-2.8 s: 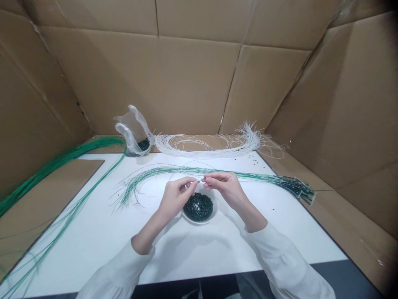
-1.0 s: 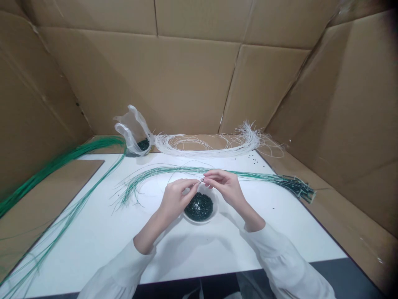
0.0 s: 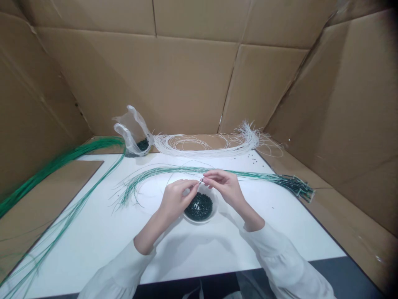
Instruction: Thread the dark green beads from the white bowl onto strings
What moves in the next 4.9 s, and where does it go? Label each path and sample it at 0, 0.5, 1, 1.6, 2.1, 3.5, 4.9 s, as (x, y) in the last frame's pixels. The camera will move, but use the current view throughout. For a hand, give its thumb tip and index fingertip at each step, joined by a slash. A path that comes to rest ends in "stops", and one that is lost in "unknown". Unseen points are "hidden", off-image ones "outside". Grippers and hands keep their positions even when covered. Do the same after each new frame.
thin white string: (200, 182) (199, 181) (199, 181) (199, 182) (198, 182) (190, 177) (189, 178)
dark green bead: (201, 180) (202, 180) (202, 180) (202, 180) (200, 181) (182, 182) hidden
left hand: (197, 186)/(201, 187) (196, 185)/(200, 186) (197, 186)/(200, 186) (196, 187)/(199, 184) (196, 187)/(200, 186) (190, 180)/(190, 181) (189, 178)/(191, 174)
right hand: (204, 181)/(204, 177) (205, 181)/(204, 176) (204, 182)/(204, 177) (204, 181)/(203, 177) (202, 184)/(202, 179) (203, 203)/(201, 209) (199, 199)/(195, 204)

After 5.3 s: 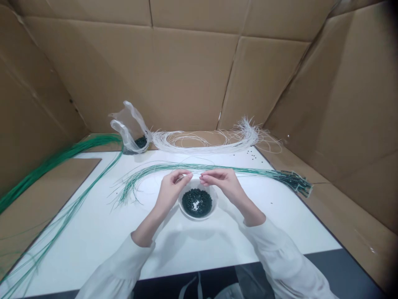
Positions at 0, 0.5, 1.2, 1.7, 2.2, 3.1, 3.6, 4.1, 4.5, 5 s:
left hand: (193, 175)/(192, 175) (195, 180)/(195, 178) (194, 179)/(194, 176) (194, 179)/(194, 177) (195, 179)/(195, 177) (197, 181)/(198, 180) (197, 182)/(197, 178) (195, 179)/(195, 181) (188, 174)/(192, 176) (192, 176)/(193, 178)
right hand: (203, 178)/(201, 176) (204, 177)/(202, 174) (205, 178)/(202, 175) (204, 178)/(202, 174) (203, 177)/(201, 175) (200, 180)/(199, 177) (202, 177)/(200, 180) (204, 176)/(203, 179) (198, 195)/(198, 196) (196, 199)/(197, 206)

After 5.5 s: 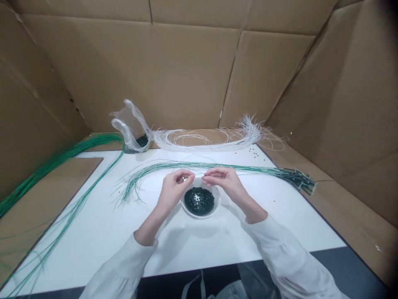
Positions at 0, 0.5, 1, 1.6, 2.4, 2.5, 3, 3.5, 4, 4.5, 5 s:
right hand: (205, 179)/(205, 176) (209, 176)/(207, 173) (209, 176)/(206, 172) (208, 177)/(204, 173) (208, 176)/(206, 173) (209, 176)/(207, 173) (209, 176)/(207, 172) (208, 176)/(206, 167) stops

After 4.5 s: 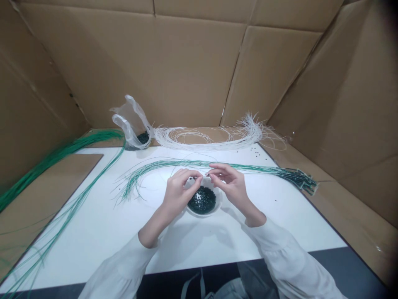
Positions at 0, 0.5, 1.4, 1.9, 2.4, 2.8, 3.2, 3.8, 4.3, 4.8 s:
thin white string: (202, 176) (203, 176) (203, 176) (203, 177) (203, 177) (204, 178) (201, 175) (194, 175) (194, 177) (197, 175)
dark green bead: (208, 174) (208, 174) (208, 174) (208, 175) (208, 176) (206, 176) (197, 176) hidden hidden hidden
left hand: (200, 178)/(202, 180) (200, 178)/(202, 180) (200, 178)/(202, 179) (200, 179)/(202, 180) (200, 180)/(202, 181) (201, 181)/(204, 179) (190, 176)/(196, 169) (192, 176)/(194, 168) (192, 170)/(195, 172) (197, 173)/(198, 175)
right hand: (210, 177)/(209, 167) (210, 176)/(209, 167) (211, 176)/(209, 168) (211, 177)/(209, 168) (213, 178)/(209, 169) (210, 179)/(206, 171) (212, 175)/(210, 166) (209, 176)/(209, 162) (202, 206)/(200, 212) (204, 187)/(200, 189)

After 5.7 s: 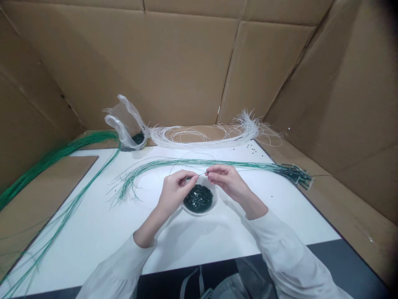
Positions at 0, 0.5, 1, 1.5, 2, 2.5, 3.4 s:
left hand: (197, 178)/(198, 179) (198, 178)/(199, 180) (197, 178)/(198, 179) (195, 182)/(201, 177) (195, 180)/(202, 179) (196, 176)/(196, 172) (194, 176)/(195, 171)

